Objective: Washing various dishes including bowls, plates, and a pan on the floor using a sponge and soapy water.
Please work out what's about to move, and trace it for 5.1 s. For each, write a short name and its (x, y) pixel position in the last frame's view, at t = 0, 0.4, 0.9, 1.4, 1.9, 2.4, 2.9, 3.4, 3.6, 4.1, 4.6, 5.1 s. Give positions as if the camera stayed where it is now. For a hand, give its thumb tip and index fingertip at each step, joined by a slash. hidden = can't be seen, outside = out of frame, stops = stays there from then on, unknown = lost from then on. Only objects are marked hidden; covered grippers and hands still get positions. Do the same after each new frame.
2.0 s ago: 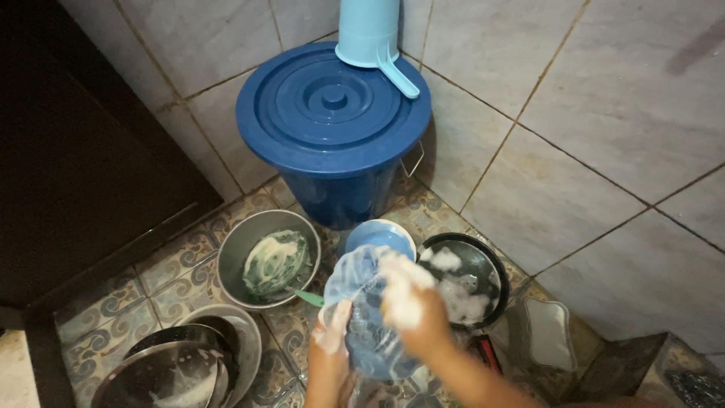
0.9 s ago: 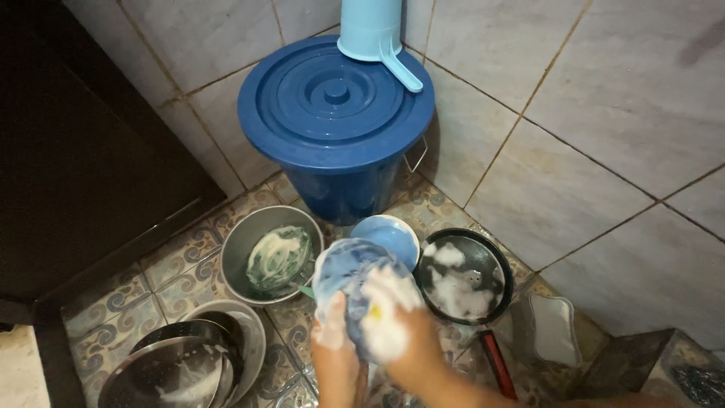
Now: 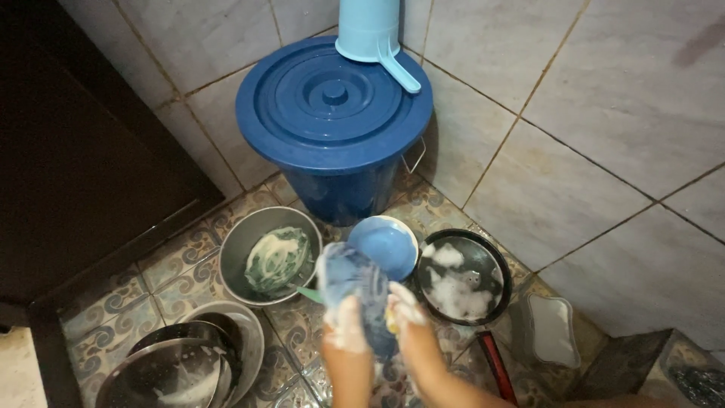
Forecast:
translucent blue scalloped plate: (358, 297) (377, 292) (372, 279) (378, 268) (360, 273) (352, 277) (298, 275) (280, 264) (277, 262) (276, 251) (274, 257) (274, 257)
soapy yellow sponge: (394, 314) (427, 307) (431, 309) (437, 305) (423, 311) (433, 289) (425, 297) (425, 296) (426, 297) (426, 293) (429, 295) (437, 286)
left hand: (349, 304)/(359, 297) (405, 337)/(400, 332) (376, 338)/(359, 283) (330, 293)/(338, 283) (350, 311)/(356, 304) (345, 312)/(342, 302) (302, 295)/(303, 286) (282, 281)/(288, 275) (280, 278)/(288, 273) (283, 278)/(284, 275) (351, 248)/(348, 249) (356, 273)/(344, 272)
right hand: (395, 303)/(389, 287) (415, 281)/(407, 287) (418, 285)/(411, 290) (421, 277)/(415, 281) (403, 281)/(398, 290) (436, 264)/(424, 267) (419, 269)/(415, 274) (421, 270)/(417, 275) (424, 270)/(418, 274) (423, 266)/(418, 275) (427, 267)/(421, 273) (436, 256)/(423, 265)

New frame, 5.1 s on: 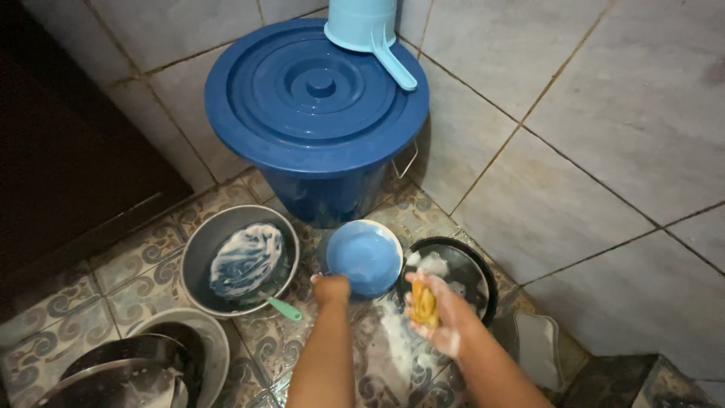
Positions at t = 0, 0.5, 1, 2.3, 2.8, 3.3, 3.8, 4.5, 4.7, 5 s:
translucent blue scalloped bowl: (360, 260) (351, 257) (340, 257) (357, 342) (380, 359) (394, 387) (350, 371) (375, 395) (385, 406) (360, 380)
soapy yellow sponge: (423, 303) (418, 299) (406, 296) (355, 318) (365, 314) (372, 327) (371, 302) (409, 287) (405, 288) (346, 336)
left hand: (336, 278)/(324, 277) (333, 266)/(315, 266) (326, 258)/(308, 253) (343, 327)/(346, 312) (359, 350)/(356, 338) (376, 355)/(367, 329) (339, 342)/(317, 303) (363, 359)/(341, 305) (368, 359)/(351, 305) (351, 355)/(331, 308)
right hand: (422, 271)/(408, 279) (431, 283)/(407, 278) (407, 290)/(407, 283) (350, 343)/(360, 321) (377, 328)/(371, 307) (366, 337)/(367, 325) (372, 320)/(381, 307) (408, 292)/(406, 263) (396, 299)/(390, 275) (346, 344)/(334, 324)

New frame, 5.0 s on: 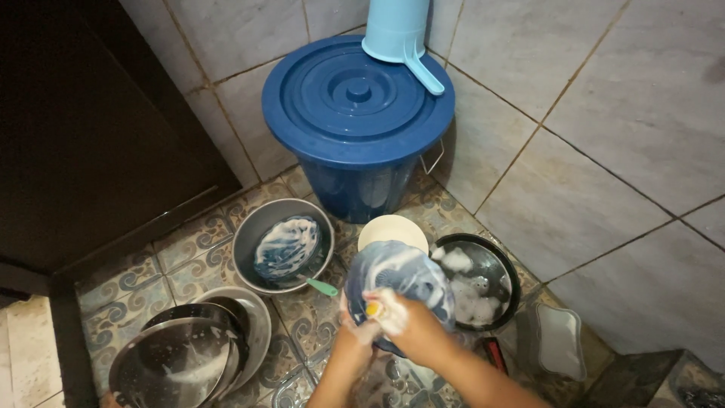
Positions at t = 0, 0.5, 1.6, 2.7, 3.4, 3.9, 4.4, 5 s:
translucent blue scalloped bowl: (400, 297) (414, 313) (400, 301) (373, 286) (419, 305) (386, 289) (387, 292) (391, 287)
soapy yellow sponge: (377, 308) (439, 273) (410, 267) (391, 306) (398, 311) (367, 320) (408, 275) (359, 334)
left hand: (381, 329)/(362, 289) (394, 334)/(369, 290) (367, 304)/(365, 291) (325, 297)/(337, 286) (374, 307)/(386, 300) (345, 301)/(342, 280) (352, 293)/(350, 275) (346, 299)/(350, 294)
right hand: (377, 315)/(366, 297) (432, 289)/(433, 275) (416, 304)/(398, 272) (393, 327)/(378, 324) (386, 310)/(389, 303) (378, 338)/(359, 304) (399, 285)/(410, 244) (377, 359)/(357, 336)

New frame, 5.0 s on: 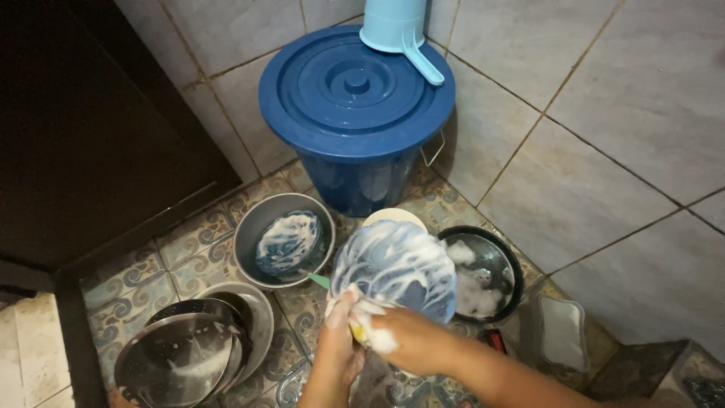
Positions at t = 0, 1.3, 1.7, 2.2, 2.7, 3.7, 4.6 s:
translucent blue scalloped bowl: (394, 279) (408, 293) (366, 281) (383, 288) (389, 289) (420, 334) (422, 324)
soapy yellow sponge: (362, 326) (425, 252) (371, 326) (429, 274) (449, 243) (416, 266) (435, 255)
left hand: (349, 291)/(353, 286) (384, 303)/(375, 278) (329, 288)/(328, 273) (343, 284)/(323, 273) (345, 281)/(364, 274) (415, 315)/(418, 324) (405, 300)/(416, 302)
right hand: (380, 351)/(360, 328) (412, 268)/(419, 234) (383, 347)/(378, 324) (404, 281)/(399, 278) (424, 250)/(429, 256) (407, 283)/(398, 273) (421, 254)/(425, 249)

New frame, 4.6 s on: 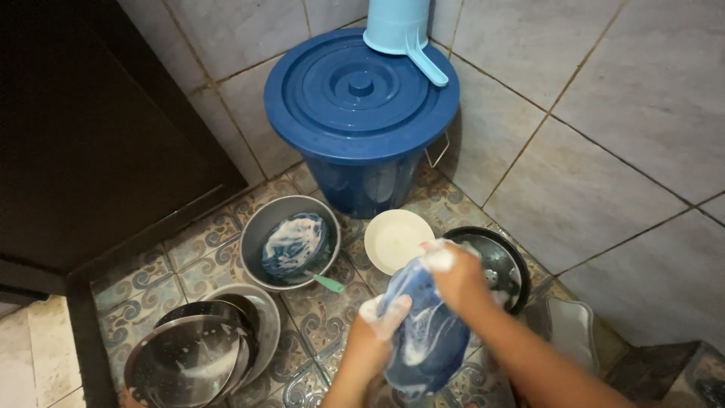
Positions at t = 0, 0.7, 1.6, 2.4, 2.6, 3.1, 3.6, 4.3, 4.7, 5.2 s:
translucent blue scalloped bowl: (425, 326) (387, 292) (397, 291) (415, 288) (415, 302) (429, 316) (427, 316) (428, 321) (391, 288) (388, 288)
soapy yellow sponge: (437, 257) (418, 264) (377, 305) (459, 245) (452, 250) (429, 259) (432, 254) (427, 262) (384, 318) (446, 264)
left hand: (408, 303)/(418, 304) (342, 280)/(360, 280) (370, 299)/(386, 295) (394, 304)/(395, 302) (395, 301)/(395, 285) (433, 325)/(433, 320) (409, 313)/(413, 306) (404, 299)/(417, 299) (339, 285)/(351, 277) (344, 277)/(358, 266)
right hand: (423, 256)/(427, 251) (401, 290)/(397, 258) (371, 317)/(367, 283) (460, 242)/(449, 232) (444, 251)/(440, 240) (425, 270)/(417, 245) (405, 249)/(414, 232) (414, 262)/(419, 257) (370, 339)/(366, 308) (443, 244)/(431, 245)

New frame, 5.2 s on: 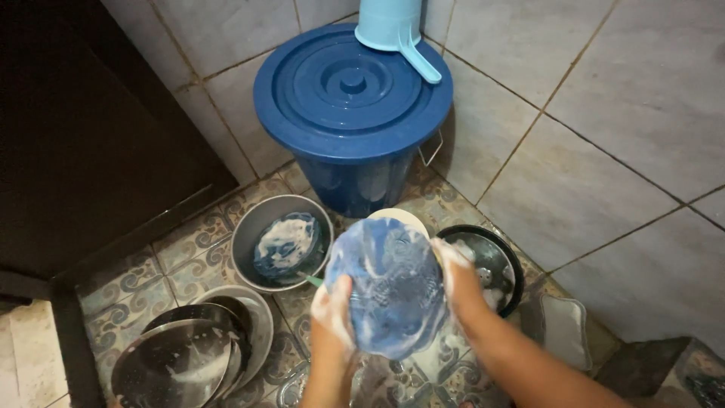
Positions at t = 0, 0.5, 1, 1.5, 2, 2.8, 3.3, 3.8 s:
translucent blue scalloped bowl: (385, 288) (396, 280) (388, 256) (388, 252) (370, 256) (283, 254) (285, 249) (286, 244)
soapy yellow sponge: (443, 263) (425, 296) (448, 292) (449, 292) (439, 288) (460, 274) (462, 274) (448, 266)
left hand: (340, 278)/(355, 266) (415, 306)/(410, 309) (398, 315)/(397, 283) (364, 288)/(328, 256) (352, 289)/(345, 274) (290, 273)/(292, 268) (287, 269)/(294, 267) (309, 251)/(308, 248)
right hand: (439, 243)/(427, 244) (426, 254)/(395, 290) (436, 265)/(433, 264) (431, 263)/(429, 263) (420, 259)/(415, 255) (459, 240)/(451, 240) (463, 242)/(455, 246) (454, 248)/(439, 247)

